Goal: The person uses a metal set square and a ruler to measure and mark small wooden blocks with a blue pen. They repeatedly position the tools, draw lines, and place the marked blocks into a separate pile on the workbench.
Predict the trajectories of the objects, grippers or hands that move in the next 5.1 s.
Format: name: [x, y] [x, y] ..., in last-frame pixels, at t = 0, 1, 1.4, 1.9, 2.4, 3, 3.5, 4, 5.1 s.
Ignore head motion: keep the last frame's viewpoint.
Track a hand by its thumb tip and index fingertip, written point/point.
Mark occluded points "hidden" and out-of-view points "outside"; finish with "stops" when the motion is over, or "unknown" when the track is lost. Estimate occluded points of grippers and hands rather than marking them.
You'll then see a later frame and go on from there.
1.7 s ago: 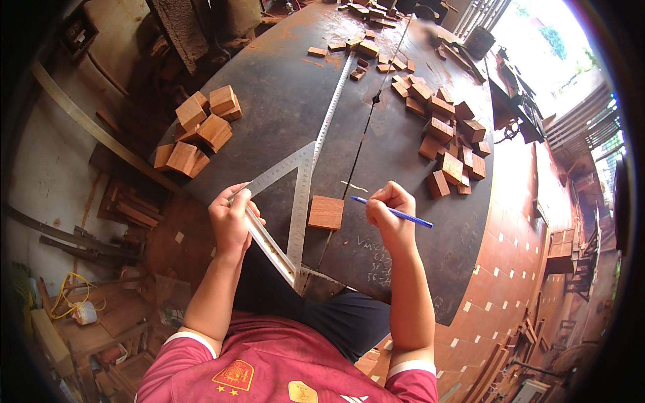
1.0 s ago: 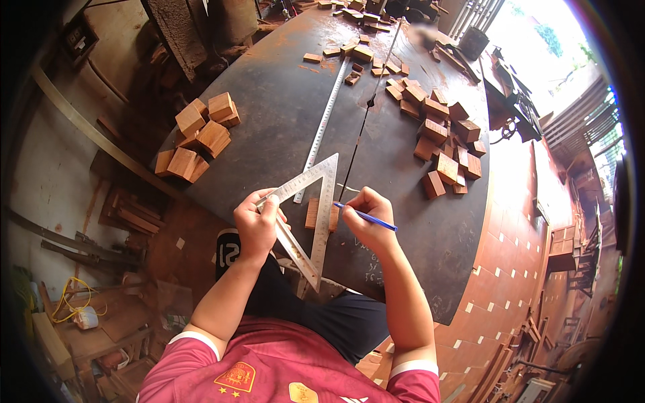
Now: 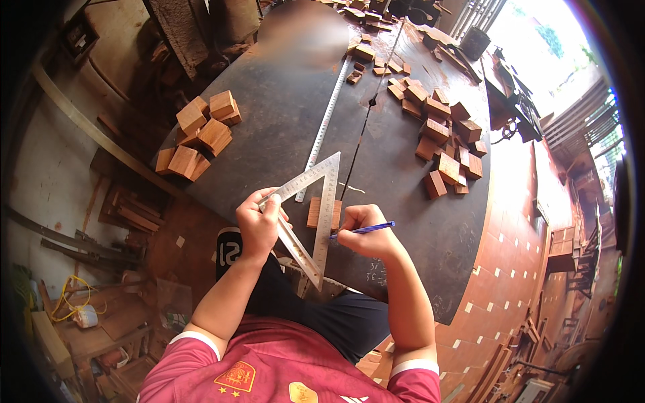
metal triangular set square: [308, 212] [267, 164] stops
blue pen: [364, 230] [385, 211] [386, 210] [415, 198] [435, 187] [436, 189] [459, 181] [454, 181] [374, 215]
square wooden block: [324, 214] [324, 214] [307, 207] [143, 161] [161, 150] stops
square wooden block: [448, 167] [448, 167] [448, 167] [448, 167] [448, 167] [448, 167] [445, 166] [444, 173] [343, 213]
narrow reddish wooden block: [434, 184] [434, 184] [434, 184] [434, 184] [431, 179] [418, 184] stops
left hand: [275, 194]/[279, 189] [309, 223]/[295, 175] [308, 223]/[299, 183] [148, 158]/[131, 159] [165, 152]/[155, 148] [162, 178]/[146, 169] [230, 267]/[210, 248] [240, 298]/[219, 277] [249, 233]/[238, 212]
right hand: [340, 232]/[349, 234] [370, 188]/[363, 200] [370, 187]/[364, 198] [407, 174]/[403, 180] [422, 184]/[440, 176] [428, 177]/[439, 177] [442, 171]/[462, 177] [440, 167]/[453, 170] [358, 204]/[364, 209]

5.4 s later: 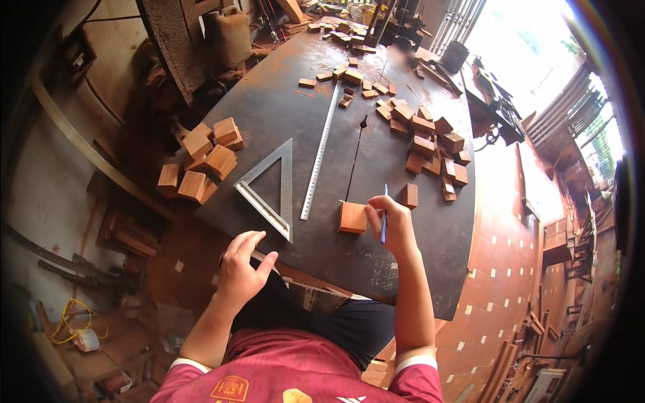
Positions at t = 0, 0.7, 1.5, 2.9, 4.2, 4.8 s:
blue pen: [384, 215] [373, 217] [364, 222] [346, 235] [355, 248] [349, 252]
long steel ruler: [321, 149] [321, 146] [323, 153] [322, 165] stops
square wooden block: [353, 218] [352, 220] [342, 228] [323, 240] stops
left hand: [274, 253]/[263, 235] [306, 214]/[292, 210] [301, 219]/[296, 222] [302, 247]/[302, 249] stops
right hand: [366, 210]/[372, 203] [356, 235]/[361, 206] [345, 243]/[349, 213] [329, 257]/[332, 228] [331, 245]/[328, 240] [324, 247]/[334, 247]

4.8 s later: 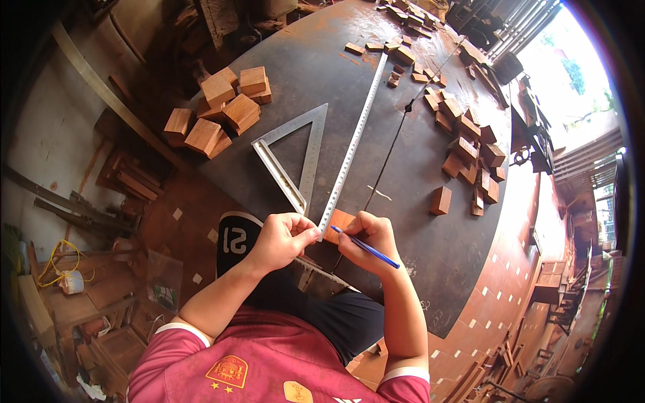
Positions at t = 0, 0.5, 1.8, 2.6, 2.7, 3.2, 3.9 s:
metal triangular set square: [295, 154] [295, 154] [295, 154] [295, 154] [295, 154] [295, 154] [281, 150]
blue pen: [366, 247] [365, 247] [370, 238] [365, 237] [369, 234] [366, 221] [357, 217]
long steel ruler: [354, 140] [354, 140] [353, 141] [355, 140] [356, 139] [387, 110] [387, 110]
left hand: [318, 229]/[318, 234] [318, 229]/[318, 234] [318, 229]/[318, 233] [312, 230]/[312, 234] [311, 229]/[311, 233] [304, 152]/[294, 156] [263, 156]/[241, 149]
right hand: [340, 235]/[351, 237] [338, 237]/[349, 238] [347, 223]/[357, 229] [343, 220]/[350, 225] [345, 217]/[351, 221] [336, 234]/[358, 203] [328, 236]/[350, 198]

